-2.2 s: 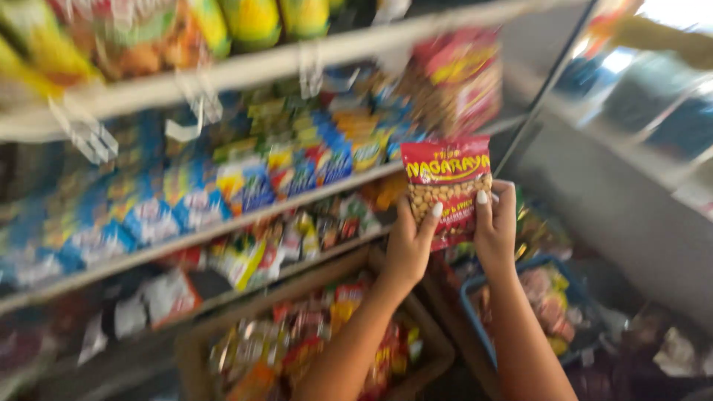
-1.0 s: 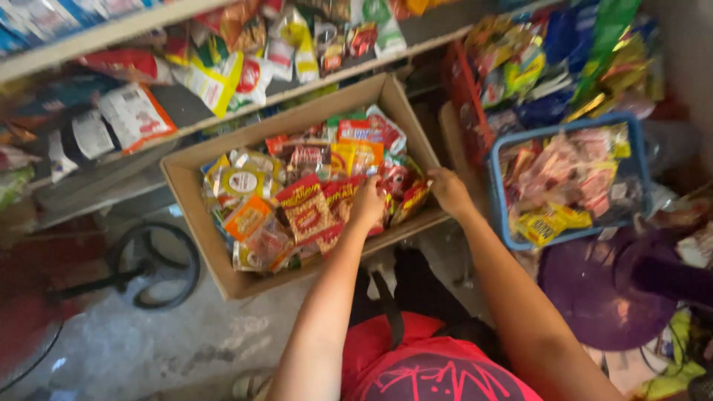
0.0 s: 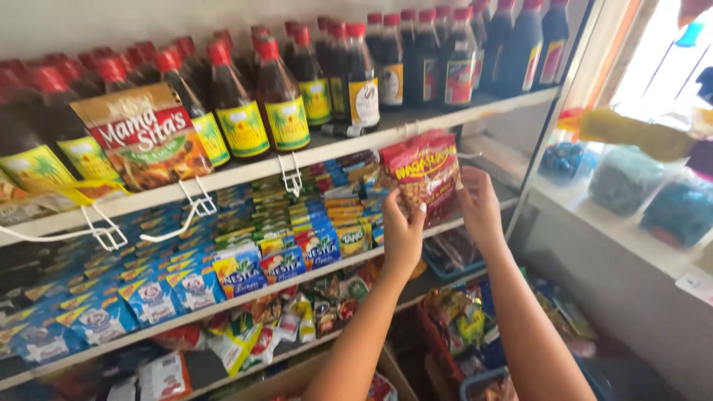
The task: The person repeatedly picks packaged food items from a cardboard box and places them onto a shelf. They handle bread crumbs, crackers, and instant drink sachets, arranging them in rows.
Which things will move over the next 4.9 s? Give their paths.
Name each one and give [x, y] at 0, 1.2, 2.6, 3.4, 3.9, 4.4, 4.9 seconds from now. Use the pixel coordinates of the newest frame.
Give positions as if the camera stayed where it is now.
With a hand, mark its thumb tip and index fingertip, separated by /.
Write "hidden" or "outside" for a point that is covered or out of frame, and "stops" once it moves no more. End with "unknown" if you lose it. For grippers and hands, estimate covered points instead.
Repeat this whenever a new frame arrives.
red Nagaraya cracker nut pack: [423, 176] [484, 216] outside outside hidden hidden hidden
red Nagaraya cracker nut pack: hidden [412, 175] hidden [412, 174] [413, 179] [424, 194] [456, 204]
left hand: [422, 205]/[400, 189] [472, 227]/[448, 201] [351, 395]/[333, 370] [407, 206]/[387, 189] [411, 186]/[391, 181] [428, 194]/[410, 186] [454, 214]/[434, 203]
right hand: [459, 185]/[466, 171] [520, 198]/[515, 190] [417, 384]/[415, 374] [455, 188]/[460, 172] [445, 172]/[436, 178] [464, 179]/[454, 175] [499, 194]/[489, 182]

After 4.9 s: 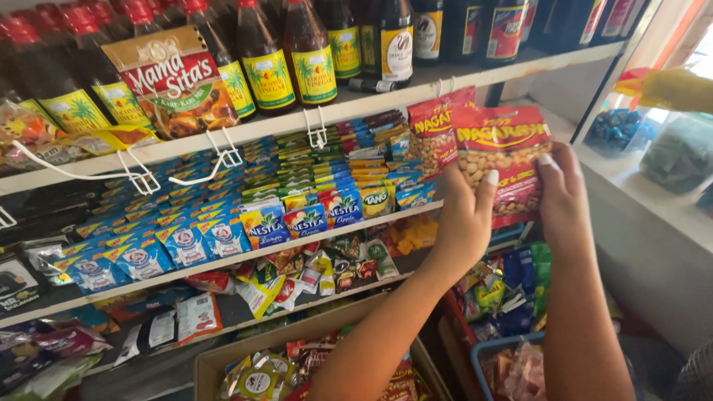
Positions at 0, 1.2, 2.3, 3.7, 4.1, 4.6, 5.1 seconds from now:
red Nagaraya cracker nut pack: [501, 162] [387, 352] [401, 380] stops
red Nagaraya cracker nut pack: [437, 134] [437, 134] [437, 134] [516, 136] [514, 152] [400, 255] [366, 366]
left hand: [493, 176]/[471, 165] [385, 362]/[365, 349] [411, 198]/[402, 183] [513, 164]/[484, 138] [507, 187]/[487, 167] [397, 271]/[383, 261] [361, 373]/[348, 371]
right hand: [545, 158]/[534, 145] [400, 349]/[400, 337] [498, 168]/[502, 158] [552, 137]/[540, 135] [559, 154]/[552, 150] [426, 255]/[428, 251] [384, 371]/[379, 364]

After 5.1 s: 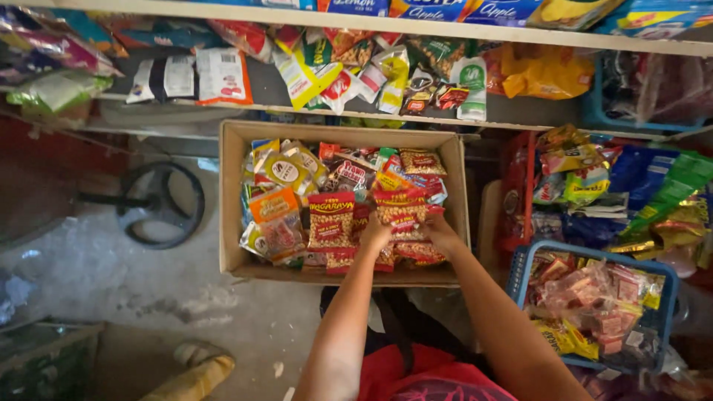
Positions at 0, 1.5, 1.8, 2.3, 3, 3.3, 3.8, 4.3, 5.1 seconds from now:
red Nagaraya cracker nut pack: [401, 215] hidden hidden hidden [428, 234] stops
red Nagaraya cracker nut pack: hidden outside outside outside hidden hidden [524, 172] [394, 202] [380, 241]
left hand: [394, 222]/[379, 211] outside outside unknown
right hand: [417, 227]/[414, 216] outside outside outside outside unknown

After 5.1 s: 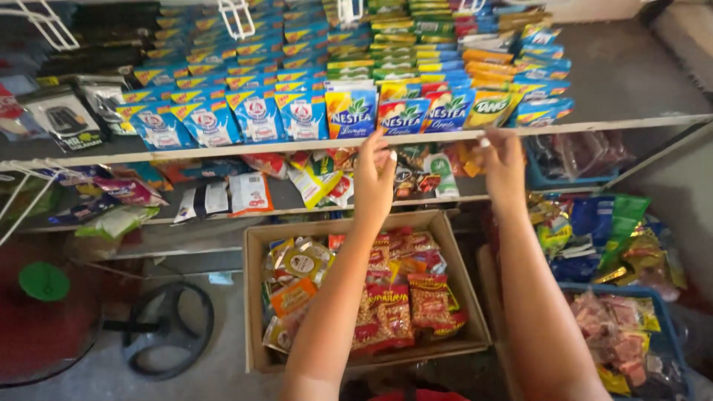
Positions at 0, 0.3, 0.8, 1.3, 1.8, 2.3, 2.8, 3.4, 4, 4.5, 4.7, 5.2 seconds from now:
Nestea Apple sachet: [402, 117] [402, 117] [414, 96] [370, 230] stops
Nestea Apple sachet bundle: [448, 110] [448, 110] [448, 110] [448, 110] [448, 110] [448, 110] [433, 106] [428, 172] [397, 118] [401, 140] [396, 159] [351, 256]
Nestea Lemon sachet: hidden hidden hidden [398, 106] [398, 106] [398, 106] [398, 106] [398, 106] [393, 113] [388, 119] [377, 143] hidden
left hand: [393, 156]/[380, 131] [396, 112]/[373, 87] [413, 108]/[390, 91] [380, 154]/[376, 154] [371, 178]/[366, 168] [395, 126]/[386, 95] [429, 133]/[417, 109] [425, 181]/[399, 157] [391, 134]/[361, 116] [401, 153]/[358, 118] [394, 172]/[354, 149] [354, 251]/[345, 244]
right hand: [485, 143]/[488, 134] [491, 106]/[492, 90] [434, 112]/[441, 90] [444, 154]/[445, 149] [431, 157]/[430, 148] [448, 115]/[469, 82] [453, 115]/[457, 105] [436, 171]/[435, 157] [404, 120]/[412, 106] [410, 139]/[417, 119] [408, 157]/[421, 134] [371, 234]/[361, 233]

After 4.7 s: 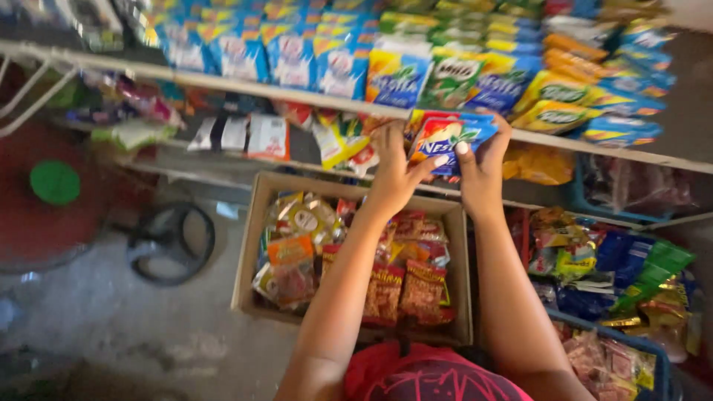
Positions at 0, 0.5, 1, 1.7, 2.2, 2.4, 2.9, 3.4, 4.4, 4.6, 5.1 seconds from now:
Nestea Apple sachet: [388, 215] [388, 215] [395, 211] [350, 255] hidden hidden hidden hidden hidden hidden hidden
Nestea Apple sachet bundle: [449, 143] [369, 234] [353, 262] [328, 268] [281, 296] [286, 304] hidden hidden [268, 320] stops
Nestea Lemon sachet strip: [396, 78] [396, 78] [396, 78] [396, 78] [396, 78] [396, 78] [396, 78] [396, 78] [435, 138] [428, 158] [449, 156]
left hand: [437, 158]/[401, 121] [367, 232]/[359, 222] [347, 260]/[343, 251] [326, 265]/[324, 252] [281, 299]/[253, 274] [272, 303]/[277, 283] [290, 307]/[288, 290] [396, 165]/[395, 134] [418, 116]/[400, 103] [413, 136]/[409, 131] [431, 147]/[413, 132]
right hand: [459, 146]/[481, 124] [388, 219]/[378, 215] [399, 215]/[402, 201] [359, 265]/[345, 250] [292, 304]/[295, 277] [298, 316]/[304, 278] [304, 318]/[299, 285] [448, 183]/[449, 158] [445, 130]/[449, 126] [443, 147]/[451, 138] [455, 151]/[468, 139]

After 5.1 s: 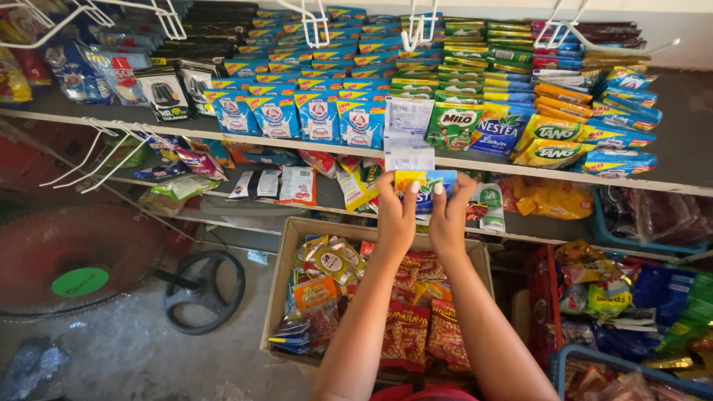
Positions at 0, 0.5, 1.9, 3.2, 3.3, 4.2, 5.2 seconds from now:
Nestea Lemon sachet strip: [423, 192] [416, 193] [343, 284] [308, 328] stops
Nestea Lemon sachet strip: [500, 130] [500, 130] [500, 130] [500, 130] [500, 130] [531, 140] [568, 194]
left hand: [414, 185]/[402, 174] [410, 188]/[392, 177] [336, 278]/[328, 269] [368, 272]/[365, 254] [402, 246]/[402, 228] [482, 150]/[478, 141] [514, 206]/[510, 198]
right hand: [438, 187]/[448, 177] [425, 191]/[437, 176] [345, 300]/[343, 273] [406, 270]/[397, 251] [443, 245]/[437, 226] [531, 159]/[547, 142] [546, 214]/[556, 208]

